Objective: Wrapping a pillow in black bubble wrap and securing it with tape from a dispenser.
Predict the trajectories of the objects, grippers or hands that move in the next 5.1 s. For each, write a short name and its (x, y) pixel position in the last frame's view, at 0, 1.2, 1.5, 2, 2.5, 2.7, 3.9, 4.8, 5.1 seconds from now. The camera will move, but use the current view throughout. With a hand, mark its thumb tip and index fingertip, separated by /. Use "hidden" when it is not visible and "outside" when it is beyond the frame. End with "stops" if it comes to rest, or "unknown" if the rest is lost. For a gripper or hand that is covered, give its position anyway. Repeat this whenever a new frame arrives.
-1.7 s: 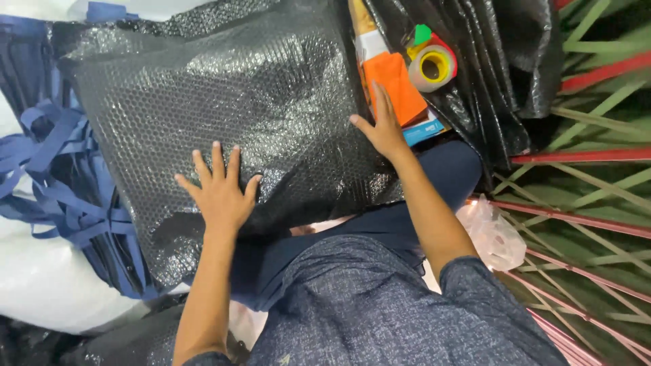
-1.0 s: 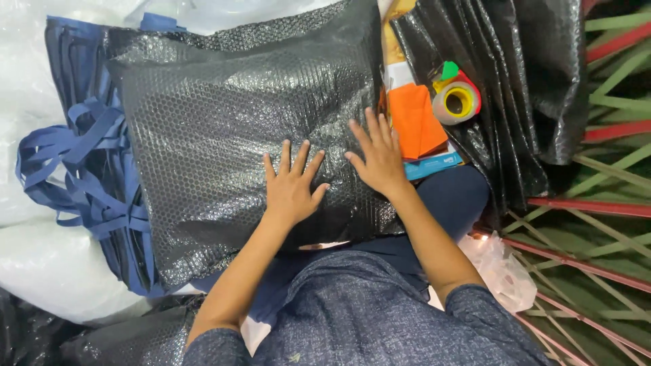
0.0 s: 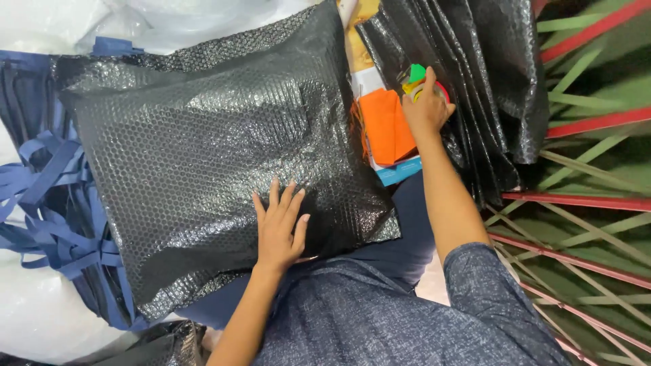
tape dispenser with clear tape roll: (425, 89) (309, 203) (288, 233) (275, 247) (279, 241) (278, 241) (276, 241) (274, 246) (279, 239)
left hand: (307, 212)/(303, 187) (297, 201)/(283, 164) (271, 219)/(265, 192) (271, 229)/(273, 203) (274, 224)/(279, 201) (268, 223)/(277, 202) (279, 217)/(287, 211) (283, 227)/(286, 221) (289, 225)/(287, 211)
right hand: (405, 95)/(431, 70) (313, 193)/(309, 159) (304, 199)/(295, 185) (278, 215)/(282, 213) (285, 200)/(293, 198) (289, 192)/(296, 193) (289, 195)/(296, 197) (295, 204)/(298, 209) (295, 202)/(301, 206)

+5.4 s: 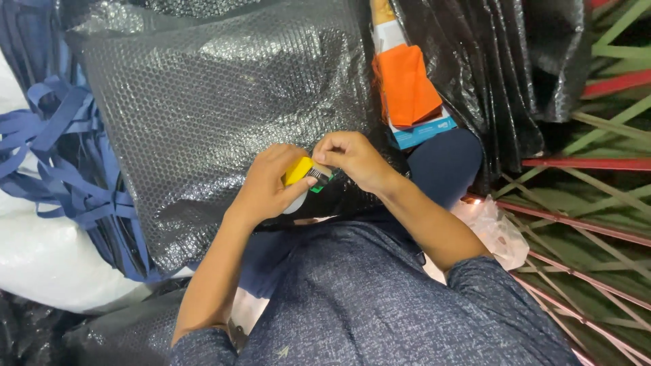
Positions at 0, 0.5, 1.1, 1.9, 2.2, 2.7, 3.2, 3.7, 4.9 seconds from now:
tape dispenser with clear tape roll: (304, 180) (306, 137) (381, 94) (464, 48) (446, 61) stops
small piece of clear tape: hidden (362, 153) (384, 135) (441, 73) (426, 84) (334, 150) (323, 179) (325, 196) (357, 126)
left hand: (316, 180)/(310, 160) (305, 146)/(305, 111) (367, 72)/(367, 61) (310, 145)/(301, 121) (334, 142)/(321, 117) (345, 163)/(334, 142) (315, 172)/(320, 178) (317, 177)/(315, 196) (313, 113)/(313, 87)
right hand: (315, 158)/(321, 163) (363, 142)/(363, 147) (383, 131)/(386, 137) (445, 73)/(448, 77) (427, 87)/(428, 90) (334, 145)/(341, 145) (361, 211)/(333, 145) (327, 185)/(326, 189) (365, 127)/(368, 120)

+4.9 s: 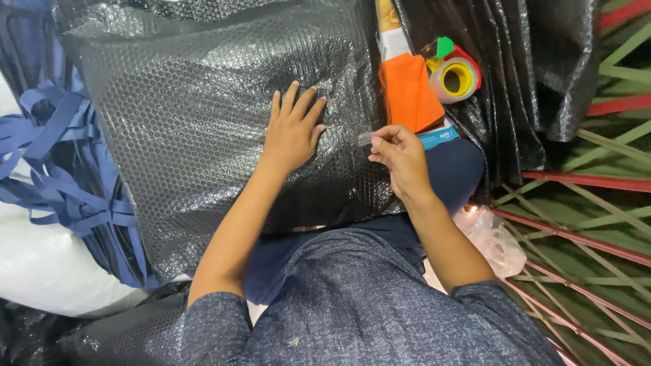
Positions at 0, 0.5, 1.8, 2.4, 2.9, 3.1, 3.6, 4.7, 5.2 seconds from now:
small piece of clear tape: (366, 138) (360, 101) (343, 100) (339, 98) (340, 96) (340, 96) (340, 98) (340, 98) (336, 94)
left hand: (323, 124)/(324, 98) (321, 121)/(329, 95) (334, 116)/(326, 73) (336, 115)/(327, 72) (336, 114)/(328, 72) (336, 114)/(328, 72) (337, 116)/(328, 74) (328, 98)/(329, 68) (335, 99)/(327, 59)
right hand: (374, 140)/(377, 133) (365, 105)/(371, 99) (350, 103)/(352, 99) (341, 104)/(347, 99) (338, 101)/(350, 98) (338, 101)/(351, 99) (347, 95)/(361, 95) (336, 128)/(341, 106) (336, 130)/(341, 104)

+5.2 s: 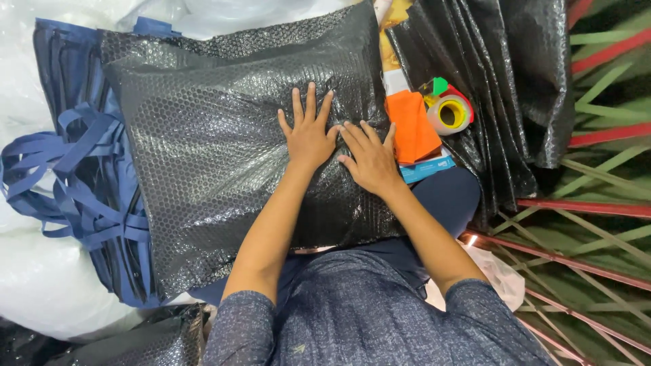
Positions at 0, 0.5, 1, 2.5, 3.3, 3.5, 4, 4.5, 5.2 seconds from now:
tape dispenser with clear tape roll: (449, 109) (449, 109) (441, 105) (293, 197) (294, 204) (295, 203) (292, 201) stops
left hand: (336, 129)/(330, 94) (343, 161)/(338, 138) (312, 177)/(314, 152) (280, 192)/(283, 174) (302, 194)/(296, 171) (300, 191)/(299, 168) (302, 182)/(303, 174) (297, 188)/(296, 177) (299, 190)/(297, 175)
right hand: (338, 157)/(342, 133) (363, 164)/(365, 143) (449, 113)/(455, 89) (305, 177)/(309, 156) (310, 176)/(316, 174) (314, 170)/(319, 170) (314, 165)/(320, 168) (315, 171)/(311, 178) (306, 170)/(310, 173)

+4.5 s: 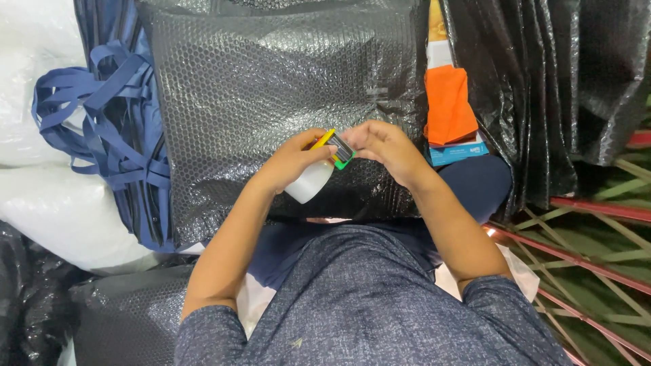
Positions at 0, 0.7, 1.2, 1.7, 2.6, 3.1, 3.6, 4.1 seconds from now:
tape dispenser with clear tape roll: (320, 165) (326, 164) (327, 165) (328, 163) (331, 161) (334, 161) (354, 167) (390, 119)
small piece of clear tape: hidden hidden hidden hidden hidden hidden (357, 146) (359, 167)
left hand: (337, 150)/(335, 140) (338, 153)/(337, 138) (342, 137)/(346, 135) (339, 144)/(344, 136) (340, 143)/(343, 133) (343, 144)/(346, 133) (347, 158)/(353, 140) (343, 96)/(354, 85)
right hand: (357, 135)/(352, 142) (347, 133)/(350, 138) (353, 131)/(358, 135) (353, 132)/(355, 136) (357, 136)/(356, 137) (356, 131)/(358, 133) (358, 140)/(359, 141) (359, 166)/(361, 162)

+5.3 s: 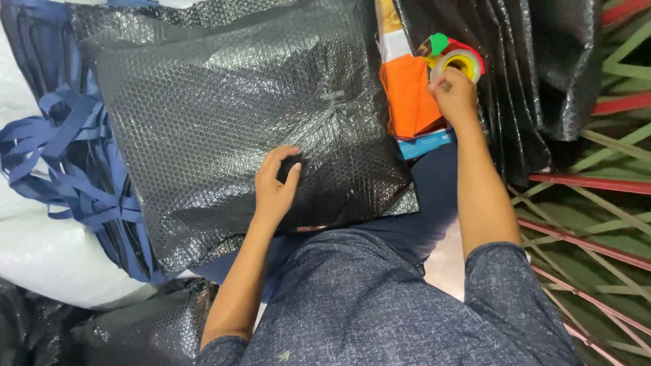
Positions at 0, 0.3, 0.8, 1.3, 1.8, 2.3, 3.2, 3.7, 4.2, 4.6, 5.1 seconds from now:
tape dispenser with clear tape roll: (454, 61) (447, 98) stops
small piece of clear tape: (431, 87) (414, 104) (344, 179) (331, 237) (345, 265) (353, 246) (395, 197) (382, 196) (376, 198) (390, 195) (379, 197)
left hand: (298, 163)/(297, 150) (321, 162)/(315, 145) (344, 185)/(344, 181) (323, 234)/(323, 230) (344, 246)/(344, 258) (349, 248)/(349, 235) (336, 205)/(348, 193) (339, 206)/(347, 195) (334, 200)/(339, 196) (336, 214)/(342, 200) (337, 221)/(345, 205)
right hand: (432, 85)/(436, 86) (411, 99)/(416, 99) (347, 180)/(348, 160) (354, 226)/(323, 205) (348, 253)/(337, 244) (356, 244)/(357, 240) (399, 193)/(409, 187) (383, 195)/(397, 181) (379, 197)/(385, 198) (392, 198)/(398, 196) (379, 200)/(388, 192)

